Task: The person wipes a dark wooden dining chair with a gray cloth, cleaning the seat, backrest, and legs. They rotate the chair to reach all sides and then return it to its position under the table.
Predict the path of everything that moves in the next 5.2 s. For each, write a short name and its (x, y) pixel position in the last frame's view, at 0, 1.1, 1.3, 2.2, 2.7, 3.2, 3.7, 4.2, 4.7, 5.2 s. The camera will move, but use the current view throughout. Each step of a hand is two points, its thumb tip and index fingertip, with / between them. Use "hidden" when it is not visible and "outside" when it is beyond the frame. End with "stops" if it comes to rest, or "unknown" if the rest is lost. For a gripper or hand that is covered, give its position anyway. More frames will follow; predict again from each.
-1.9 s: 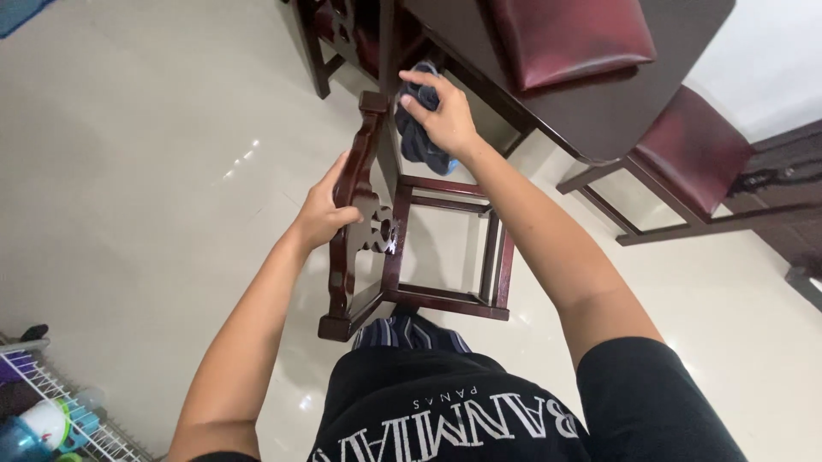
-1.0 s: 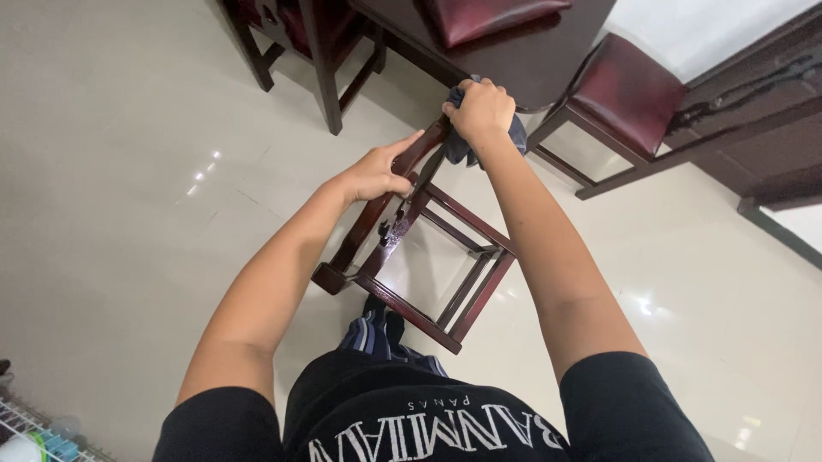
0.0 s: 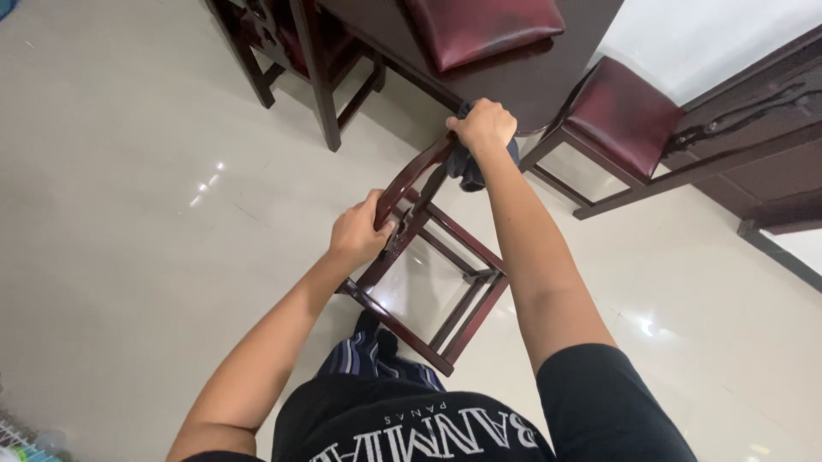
dark wooden chair without seat cushion: (411, 234) (519, 212) (514, 194) (516, 137) (517, 138) (524, 125) (520, 126) (514, 107) (500, 118) (512, 101)
dark gray cloth: (478, 151) (633, 188) (615, 160) (544, 51) (511, 67) (518, 120) (496, 131) (475, 165) (502, 88) (491, 170)
left hand: (393, 229)/(386, 195) (545, 178)/(536, 161) (528, 138)/(517, 129) (483, 25)/(507, 60) (475, 17)/(506, 60) (493, 17)/(512, 52) (497, 22)/(512, 50) (499, 18)/(519, 47) (498, 26)/(516, 51) (510, 52)/(518, 45)
right hand: (449, 125)/(474, 118) (620, 152)/(647, 163) (602, 118)/(629, 129) (546, 36)/(575, 36) (495, 68)/(517, 65) (519, 118)/(527, 122) (502, 124)/(498, 129) (488, 153)/(487, 159) (484, 91)/(499, 88) (495, 166)/(502, 167)

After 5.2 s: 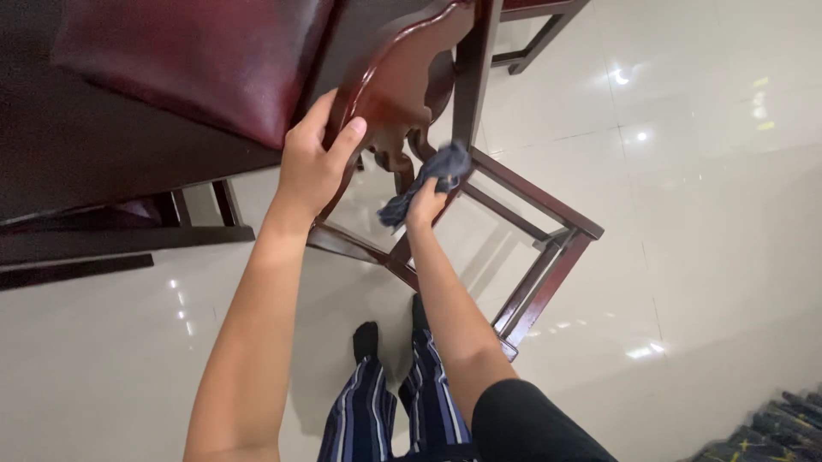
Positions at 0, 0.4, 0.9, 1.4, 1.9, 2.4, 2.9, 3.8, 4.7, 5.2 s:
dark wooden chair without seat cushion: (424, 180) (445, 182) (463, 175) (449, 184) (468, 184) (468, 178) (455, 179) (444, 178) (467, 169) (460, 141)
dark gray cloth: (429, 180) (419, 163) (407, 193) (438, 176) (444, 214) (422, 249) (453, 219) (436, 233) (459, 61) (473, 102)
left hand: (361, 125)/(355, 92) (362, 121)/(356, 92) (365, 120)/(360, 83) (370, 125)/(363, 90) (382, 122)/(372, 94) (380, 122)/(368, 89) (376, 121)/(363, 88) (374, 123)/(362, 93) (404, 75)/(366, 39) (401, 79)/(365, 39)
right hand: (430, 175)/(437, 164) (406, 183)/(423, 174) (411, 199)/(413, 187) (432, 184)/(440, 175) (441, 229)/(449, 214) (424, 263)/(426, 245) (437, 242)/(445, 222) (459, 218)/(453, 207) (443, 81)/(457, 66) (462, 122)/(463, 113)

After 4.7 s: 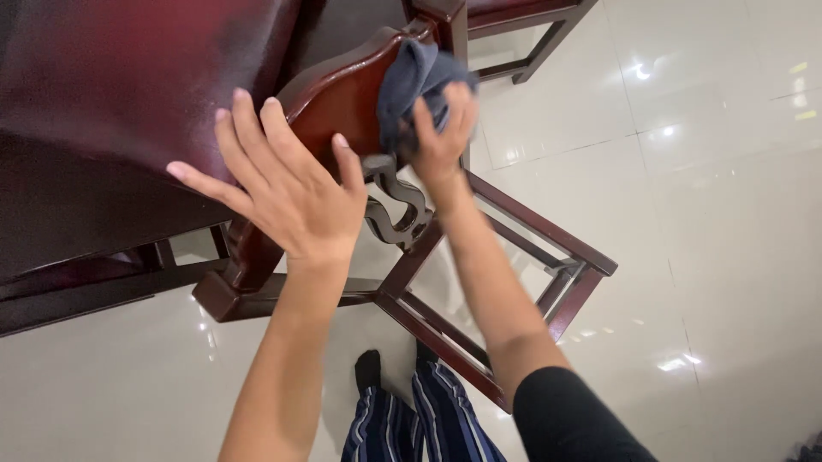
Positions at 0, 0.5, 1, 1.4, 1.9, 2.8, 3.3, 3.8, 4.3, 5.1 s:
dark wooden chair without seat cushion: (414, 244) (402, 210) (429, 214) (463, 228) (467, 247) (535, 293) (543, 288) (489, 273) (480, 269) (480, 271)
dark gray cloth: (421, 92) (456, 124) (478, 183) (570, 242) (525, 219) (602, 289) (604, 293) (605, 289) (547, 241) (539, 235)
left hand: (326, 135)/(269, 98) (324, 139)/(266, 98) (331, 136)/(269, 102) (330, 151)/(287, 108) (404, 194)/(390, 188) (515, 251)/(506, 235) (527, 271)/(512, 247) (476, 258)/(475, 246) stops
right hand: (406, 115)/(419, 98) (446, 146)/(445, 137) (471, 198)/(475, 180) (549, 259)/(560, 238) (529, 244)/(524, 225) (594, 308)/(602, 289) (591, 312)/(605, 294) (581, 296)/(596, 280) (539, 261)/(553, 230) (532, 241)/(539, 222)

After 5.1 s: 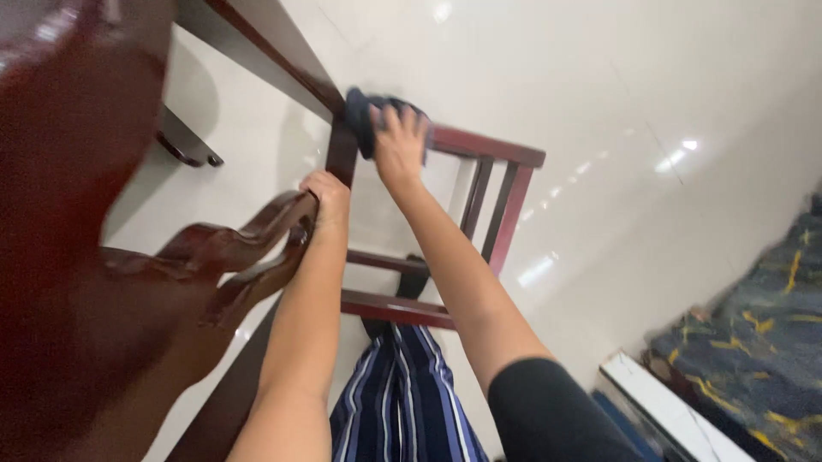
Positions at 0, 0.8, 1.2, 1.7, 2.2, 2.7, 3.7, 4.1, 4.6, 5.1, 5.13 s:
dark wooden chair without seat cushion: (331, 205) (340, 201) (340, 207) (337, 217) (320, 244) (287, 351) (289, 321) (304, 269) (309, 279) (291, 325) (292, 327)
dark gray cloth: (383, 122) (558, 161) (523, 209) (482, 331) (346, 316) (434, 311) (321, 283) (329, 324) outside (318, 301) (321, 297)
left hand: (320, 187)/(306, 179) (324, 181)/(317, 172) (315, 198)/(311, 180) (366, 284)/(363, 263) (310, 348)/(283, 332) outside/(194, 421) (220, 422)/(235, 395) (255, 350)/(256, 335) (240, 366)/(243, 350) (205, 426)/(208, 395) (204, 429)/(209, 397)
right hand: (378, 134)/(372, 105) (590, 165)/(592, 154) (512, 234)/(532, 202) (496, 330)/(497, 312) (325, 325)/(318, 307) (417, 304)/(432, 299) (326, 282)/(312, 259) (335, 319)/(324, 311) outside/(227, 458) (329, 320)/(320, 298) (338, 315)/(327, 295)

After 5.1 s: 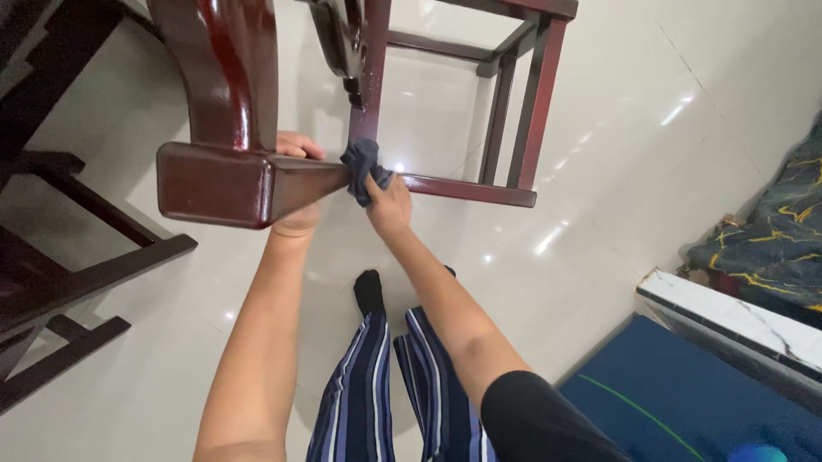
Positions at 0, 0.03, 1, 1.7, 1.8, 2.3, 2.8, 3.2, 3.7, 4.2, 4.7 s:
dark wooden chair without seat cushion: (367, 103) (368, 103) (374, 104) (369, 126) (365, 126) (359, 143) (360, 141) (363, 142) (365, 140) (364, 134) (378, 132)
dark gray cloth: (366, 169) (367, 170) (468, 181) (470, 229) (446, 228) (445, 197) (410, 190) (374, 182) (456, 206) (438, 216) (532, 190)
left hand: (304, 166)/(300, 155) (304, 166)/(301, 156) (248, 205)/(299, 151) (279, 172)/(289, 138) (292, 165)/(313, 139) (293, 171)/(304, 151) (300, 169)/(309, 143) (305, 170)/(311, 145) (313, 167)/(315, 152) (305, 168)/(309, 156) (510, 164)/(500, 163)
right hand: (377, 191)/(368, 165) (384, 190)/(373, 166) (469, 203)/(470, 173) (487, 224)/(490, 218) (466, 215)/(469, 209) (424, 199)/(432, 181) (416, 194)/(412, 178) (377, 180)/(379, 170) (437, 204)/(455, 187) (460, 222)/(453, 215) (547, 201)/(539, 186)

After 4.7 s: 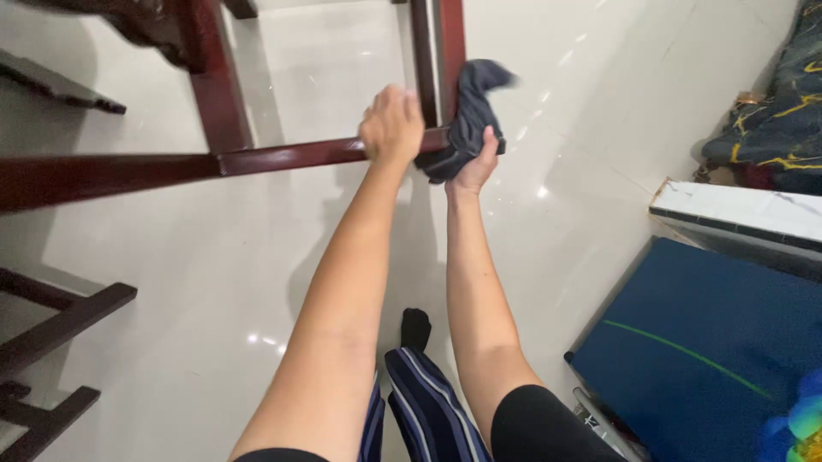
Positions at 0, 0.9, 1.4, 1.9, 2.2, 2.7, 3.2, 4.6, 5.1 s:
dark wooden chair without seat cushion: (221, 96) (219, 1) outside (210, 10) (215, 20) (217, 21) (220, 20) (225, 37) (239, 65)
dark gray cloth: (469, 122) (441, 52) (443, 33) (439, 92) outside outside outside outside (436, 86)
right hand: (490, 132)/(478, 114) (467, 36)/(447, 41) outside/(450, 7) (468, 41)/(449, 47) outside outside outside outside (452, 26)/(433, 39)

